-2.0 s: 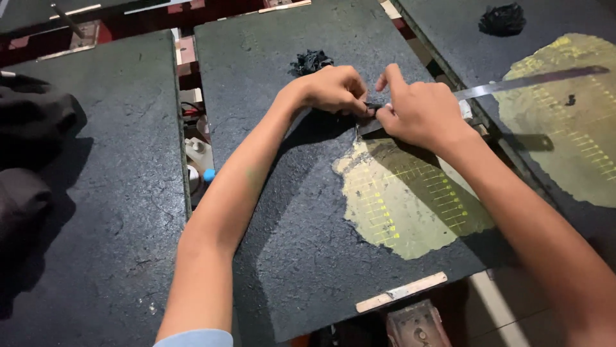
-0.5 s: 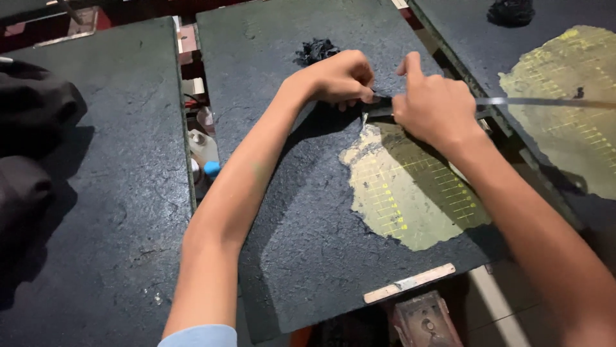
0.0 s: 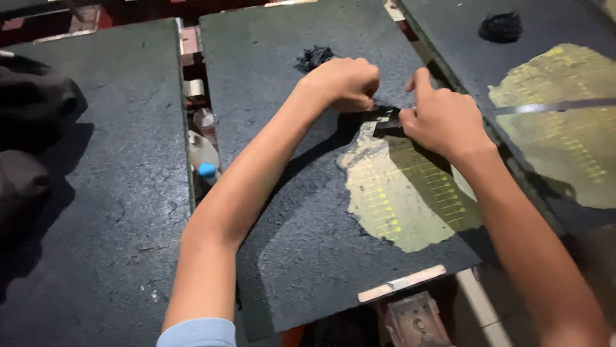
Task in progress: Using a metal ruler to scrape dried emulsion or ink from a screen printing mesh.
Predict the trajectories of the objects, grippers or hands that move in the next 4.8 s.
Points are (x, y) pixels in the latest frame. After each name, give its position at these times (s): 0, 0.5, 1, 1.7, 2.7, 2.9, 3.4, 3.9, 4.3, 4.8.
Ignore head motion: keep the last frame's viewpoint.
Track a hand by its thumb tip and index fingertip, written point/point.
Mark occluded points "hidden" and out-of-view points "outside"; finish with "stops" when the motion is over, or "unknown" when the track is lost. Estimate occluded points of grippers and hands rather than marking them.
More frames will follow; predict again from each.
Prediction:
long metal ruler: (503, 110) (523, 115) (535, 125) (505, 123) (542, 127) (530, 122) (502, 142) (495, 131) (519, 136) (552, 142)
left hand: (367, 106)/(353, 100) (369, 110)/(362, 99) (417, 108)/(383, 95) (390, 88)/(375, 95) (402, 114)/(388, 97) (410, 107)/(378, 99) (405, 103)/(376, 98) (403, 101)/(377, 94) (410, 102)/(373, 92) (401, 104)/(388, 100)
right hand: (412, 111)/(416, 93) (424, 113)/(429, 95) (430, 111)/(438, 99) (399, 116)/(409, 100) (445, 100)/(450, 97) (425, 100)/(435, 98) (407, 108)/(415, 96) (408, 103)/(422, 93) (432, 103)/(458, 72) (423, 115)/(450, 103)

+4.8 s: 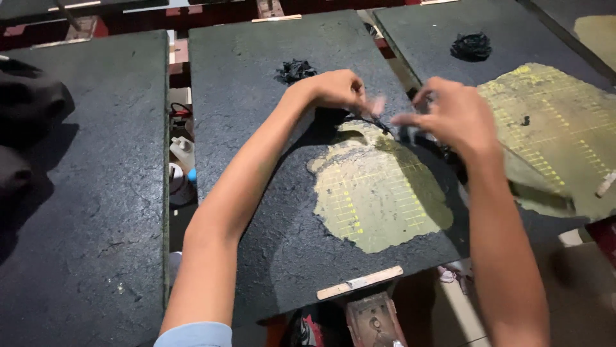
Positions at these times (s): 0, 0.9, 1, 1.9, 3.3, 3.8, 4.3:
long metal ruler: (502, 150) (457, 145) (458, 142) (483, 125) (481, 124) (476, 130) (454, 148)
thin strip of dried black ink: (379, 123) (366, 99) (366, 96) (318, 51) hidden hidden hidden
left hand: (371, 113)/(361, 110) (358, 98)/(365, 91) (355, 100)/(367, 91) (305, 22)/(326, 21) (352, 110)/(310, 100) (333, 129)/(325, 133) (341, 130)/(329, 134)
right hand: (387, 123)/(414, 113) (397, 130)/(387, 121) (399, 123)/(390, 117) (398, 72)/(431, 53) (365, 107)/(387, 98) (367, 114)/(388, 105) (347, 127)/(362, 122)

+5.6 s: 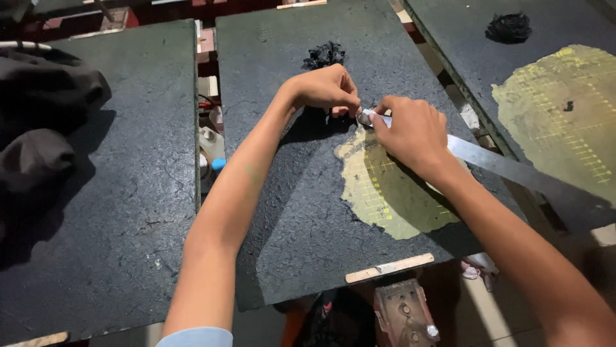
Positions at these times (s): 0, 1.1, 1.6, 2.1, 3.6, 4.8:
long metal ruler: (481, 158) (521, 128) (525, 129) (520, 131) (519, 134) (516, 137)
left hand: (365, 110)/(354, 114) (380, 134)/(344, 117) (361, 120)/(349, 128) (360, 124)/(351, 128) (361, 126)/(354, 120) (368, 126)/(356, 116)
right hand: (375, 117)/(379, 118) (418, 103)/(420, 104) (421, 104)/(420, 103) (416, 106)/(414, 105) (408, 111)/(409, 110) (406, 111)/(410, 111)

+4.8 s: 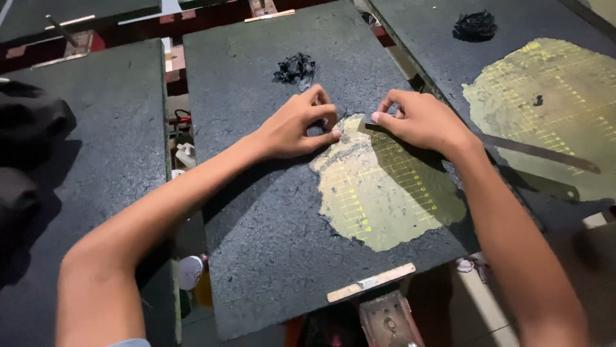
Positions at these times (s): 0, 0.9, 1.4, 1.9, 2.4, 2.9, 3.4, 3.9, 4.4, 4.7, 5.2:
long metal ruler: (486, 139) (470, 126) (437, 106) (437, 107) (438, 107) (443, 108) (458, 104) (476, 106) (454, 103) (445, 108) (464, 108)
left hand: (341, 138)/(328, 129) (334, 126)/(320, 131) (331, 124)/(319, 127) (330, 122)/(317, 128) (330, 122)/(315, 128) (327, 122)/(315, 126) (327, 120)/(314, 126) (346, 112)/(320, 110) (337, 118)/(325, 122) (334, 117)/(327, 124) (332, 113)/(325, 123)
right hand: (378, 120)/(382, 119) (368, 125)/(374, 119) (346, 143)/(351, 135) (346, 134)/(352, 129) (348, 130)/(355, 125) (347, 133)/(355, 127) (357, 122)/(367, 117) (369, 100)/(381, 98) (357, 126)/(365, 115) (347, 134)/(355, 127) (360, 121)/(369, 115)

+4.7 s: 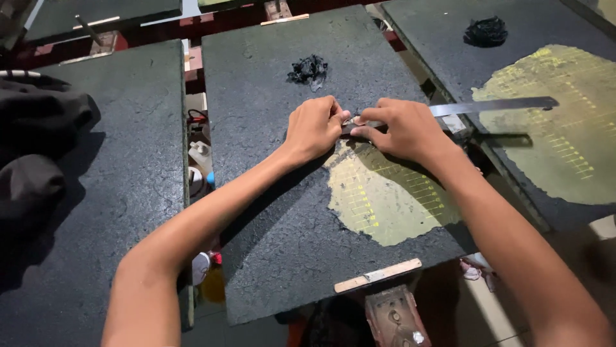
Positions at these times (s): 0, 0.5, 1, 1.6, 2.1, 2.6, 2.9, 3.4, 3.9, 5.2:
long metal ruler: (452, 109) (472, 109) (473, 104) (489, 104) (489, 117) (487, 124) (484, 125) (486, 127) (488, 123) (492, 123)
dark gray flake of dried ink: hidden hidden (344, 120) (322, 123) (320, 97) (300, 76) (309, 76) (320, 77) (327, 85) (325, 92)
left hand: (344, 116)/(337, 122) (342, 112)/(335, 121) (342, 111)/(336, 121) (328, 93)/(329, 104) (331, 93)/(338, 91) (308, 70)/(291, 76) (316, 39)/(304, 40) (318, 72)/(314, 65) (313, 80)/(312, 74) (360, 235)/(362, 225)
right hand: (356, 132)/(364, 126) (369, 121)/(378, 115) (371, 121)/(380, 112) (391, 99)/(400, 91) (416, 87)/(416, 64) (415, 88)/(415, 66) (410, 93)/(410, 72) (411, 92)/(411, 70) (409, 91)/(412, 70) (410, 92)/(414, 77)

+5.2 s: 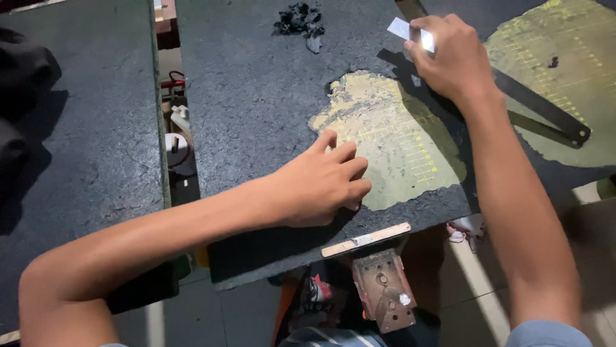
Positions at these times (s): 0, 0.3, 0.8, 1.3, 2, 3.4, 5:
long metal ruler: (497, 78) (496, 81) (498, 85) (502, 87) (498, 76) (496, 78) (431, 115)
left hand: (349, 199)/(352, 189) (318, 165)/(318, 175) (326, 190)/(346, 178) (333, 178)/(336, 175) (313, 177)/(317, 188) (319, 11)/(321, 18) (327, 6)/(306, 27)
right hand: (409, 43)/(415, 25) (406, 46)/(412, 28) (407, 48)/(411, 32) (407, 49)/(412, 34) (405, 46)/(408, 30) (397, 51)/(399, 44) (324, 160)/(350, 166)

